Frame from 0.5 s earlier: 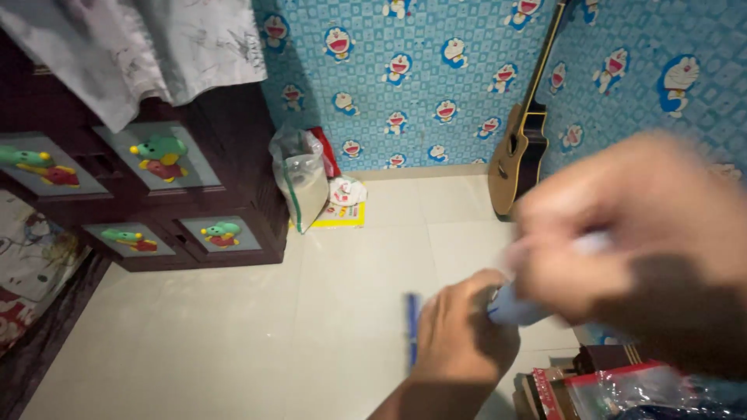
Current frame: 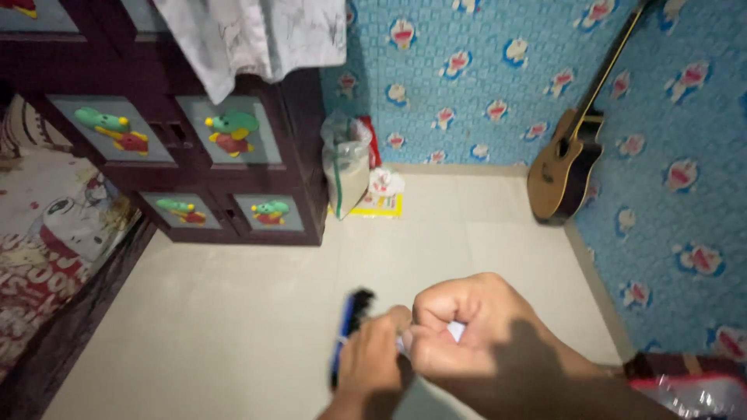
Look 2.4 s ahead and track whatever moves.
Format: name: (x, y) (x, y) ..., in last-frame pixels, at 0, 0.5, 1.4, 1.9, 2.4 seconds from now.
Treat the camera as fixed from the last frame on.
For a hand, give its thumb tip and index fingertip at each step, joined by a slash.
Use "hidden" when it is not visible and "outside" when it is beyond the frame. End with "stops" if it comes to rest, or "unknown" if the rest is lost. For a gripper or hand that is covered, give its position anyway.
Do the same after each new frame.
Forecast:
blue broom with light blue handle: (404, 341) (386, 353) (280, 373) (408, 406) outside
left hand: (423, 330)/(409, 328) (434, 321)/(439, 326) (333, 334)/(338, 331) (566, 401)/(568, 400) (527, 417)/(517, 402)
right hand: (412, 344)/(458, 366) (491, 288)/(562, 309) (408, 300)/(405, 330) outside outside

